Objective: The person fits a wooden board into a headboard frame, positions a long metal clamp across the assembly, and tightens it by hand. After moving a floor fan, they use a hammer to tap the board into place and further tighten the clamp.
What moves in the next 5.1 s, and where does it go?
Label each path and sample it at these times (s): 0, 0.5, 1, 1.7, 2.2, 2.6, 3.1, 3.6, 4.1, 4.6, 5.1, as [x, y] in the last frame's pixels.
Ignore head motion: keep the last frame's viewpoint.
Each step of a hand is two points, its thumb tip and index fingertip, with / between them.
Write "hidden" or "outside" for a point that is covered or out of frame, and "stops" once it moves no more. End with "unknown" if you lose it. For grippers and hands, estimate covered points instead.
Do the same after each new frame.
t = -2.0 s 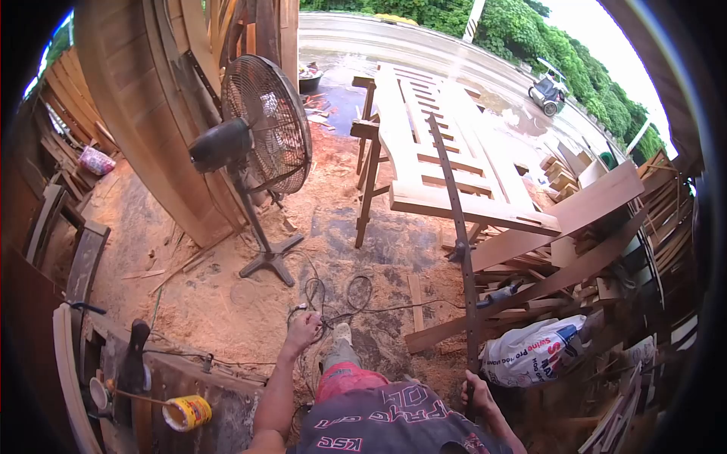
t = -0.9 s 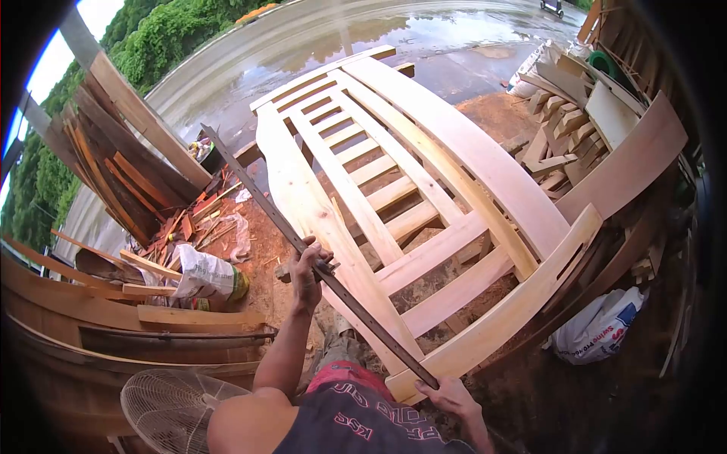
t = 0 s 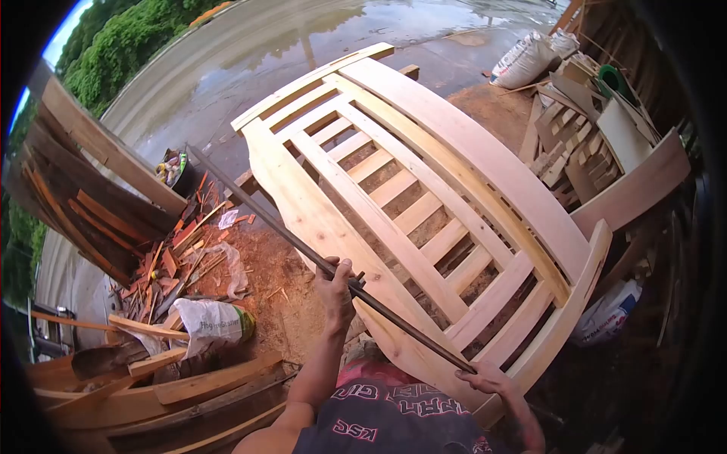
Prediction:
long metal bar clamp: [361, 293] [408, 320] [421, 334] [388, 260] [377, 242] [352, 219] [342, 209] [352, 213] [376, 167] [377, 194] [374, 182]
left hand: [344, 259]/[335, 257] [353, 265]/[351, 269] [348, 263]/[351, 269] [307, 168]/[310, 174] [318, 170]/[322, 177] [311, 204]/[308, 199] [315, 188]/[308, 193] [315, 188]/[312, 191] [288, 150]/[294, 159] [354, 148]/[350, 148] [362, 139]/[361, 144]
right hand: [456, 374]/[466, 375] [499, 376]/[515, 375] [547, 403]/[531, 413] [516, 375]/[507, 377] [441, 389]/[427, 397] [381, 302]/[385, 313] [332, 209]/[344, 196] [338, 210]/[348, 210] [367, 166]/[374, 170] [365, 172]/[373, 176] [369, 168]/[376, 173]

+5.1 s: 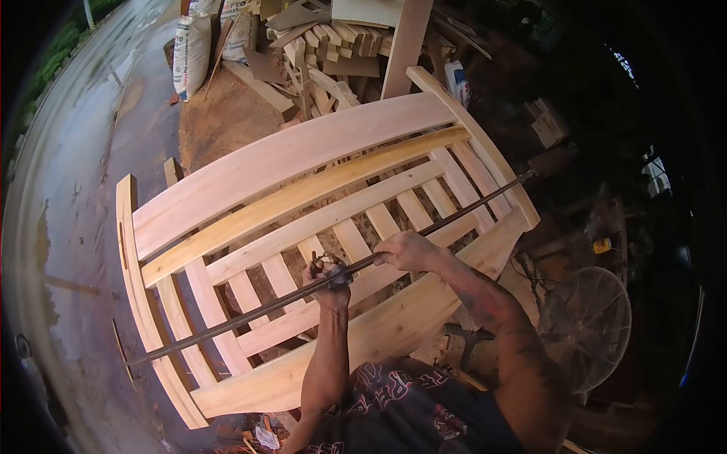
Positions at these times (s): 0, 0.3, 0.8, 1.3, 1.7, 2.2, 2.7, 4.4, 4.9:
long metal bar clamp: [361, 264] [358, 266] [318, 281] [322, 274] [315, 280] [305, 279] [330, 258] hidden hidden
left hand: [309, 264]/[318, 266] [255, 288]/[260, 293] [168, 347]/[175, 341] [210, 355]/[210, 352] [177, 341]/[185, 328] [167, 340]/[181, 331] [206, 358]/[206, 357] unknown
right hand: [378, 263]/[380, 257] [376, 262]/[380, 257] [365, 262]/[364, 260] [362, 262]/[367, 255] [365, 261]/[365, 254] [359, 256]/[359, 250] [354, 258]/[353, 248] unknown

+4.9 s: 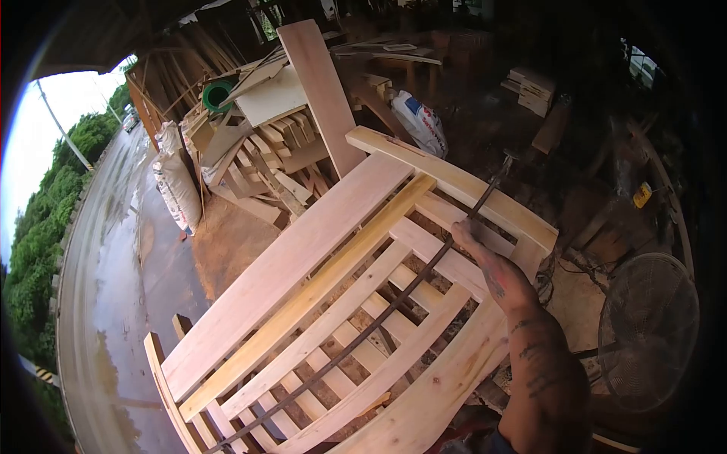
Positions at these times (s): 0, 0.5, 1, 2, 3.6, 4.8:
long metal bar clamp: hidden [373, 319] [339, 311] [436, 287] [436, 287] [404, 287]
pedestal floor fan with wire cage: [647, 329] [647, 329] [652, 333] [663, 316] [689, 243] [689, 243]

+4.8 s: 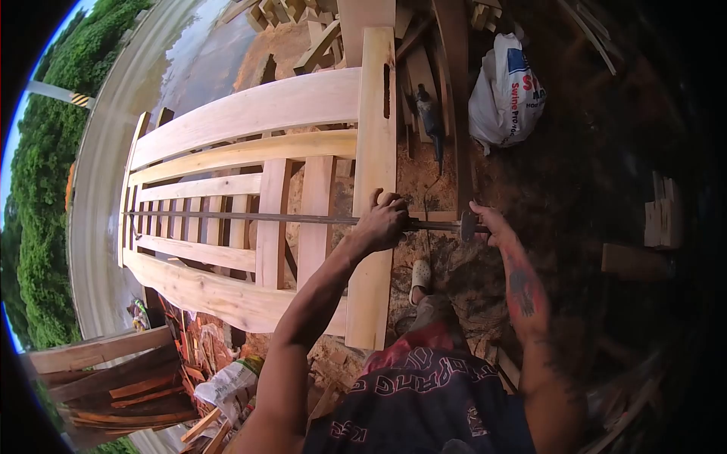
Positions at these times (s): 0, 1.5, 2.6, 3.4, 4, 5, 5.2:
long metal bar clamp: [227, 216] [223, 216] [205, 216] [197, 212] [187, 213] [173, 215] [173, 215]
left hand: [403, 237]/[406, 219] [403, 241]/[405, 218] [413, 232]/[412, 221] [355, 295]/[324, 277] [323, 329]/[305, 312] [138, 297]/[135, 289] [136, 271]/[137, 262]
right hand: [473, 199]/[468, 213] [532, 207]/[498, 219] [544, 206]/[508, 227] [501, 182]/[478, 199] [462, 211]/[478, 198] [306, 308]/[314, 301] [324, 306]/[333, 302]

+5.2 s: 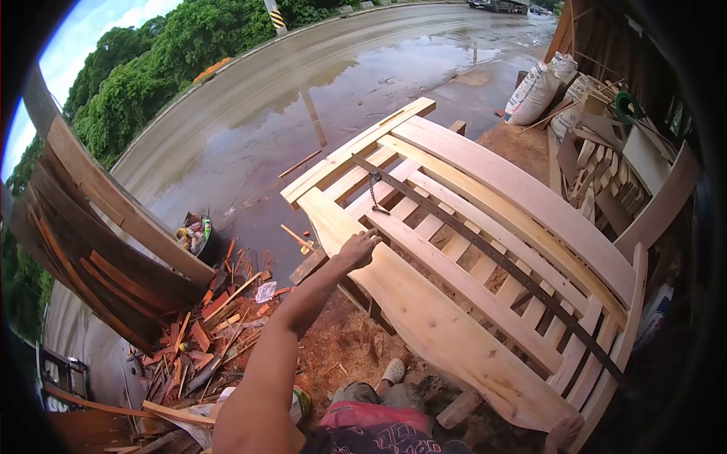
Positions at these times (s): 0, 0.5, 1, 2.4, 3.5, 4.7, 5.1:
long metal bar clamp: [494, 254] [494, 254] [461, 230] [467, 229] [451, 219] [442, 209] [444, 209]
left hand: [370, 248]/[380, 240] [373, 210]/[373, 205] [363, 180]/[364, 184] [373, 175]/[374, 179] stops
right hand: [569, 417]/[583, 416] [486, 338]/[505, 322] [383, 171]/[389, 161] [385, 189]/[395, 178] [387, 189]/[396, 180] [392, 182]/[396, 180] [395, 184]/[399, 181]

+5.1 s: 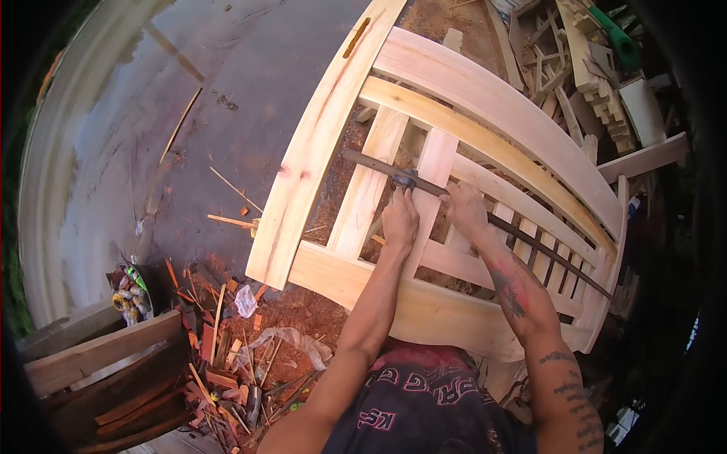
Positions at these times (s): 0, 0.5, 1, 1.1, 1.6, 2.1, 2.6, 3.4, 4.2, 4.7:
long metal bar clamp: [526, 239] [536, 240] [542, 237] [539, 237] [539, 241] [546, 254] [590, 296] [588, 286] [612, 305] [604, 297]
left hand: [408, 190]/[406, 192] [413, 191]/[381, 174] [404, 196]/[411, 161] [399, 192]/[412, 162] [400, 196]/[409, 166] [395, 210]/[403, 168] [566, 319]/[574, 309] [595, 290]/[599, 284] [627, 307]/[625, 297] [622, 301]/[619, 300]
right hand: [444, 198]/[449, 192] [445, 198]/[449, 191] [445, 199]/[449, 192] [446, 198]/[450, 192] [444, 200]/[449, 192] [491, 275]/[501, 255] [562, 405]/[566, 402] [616, 374]/[616, 369] [615, 313]/[606, 317] [628, 286]/[621, 281]

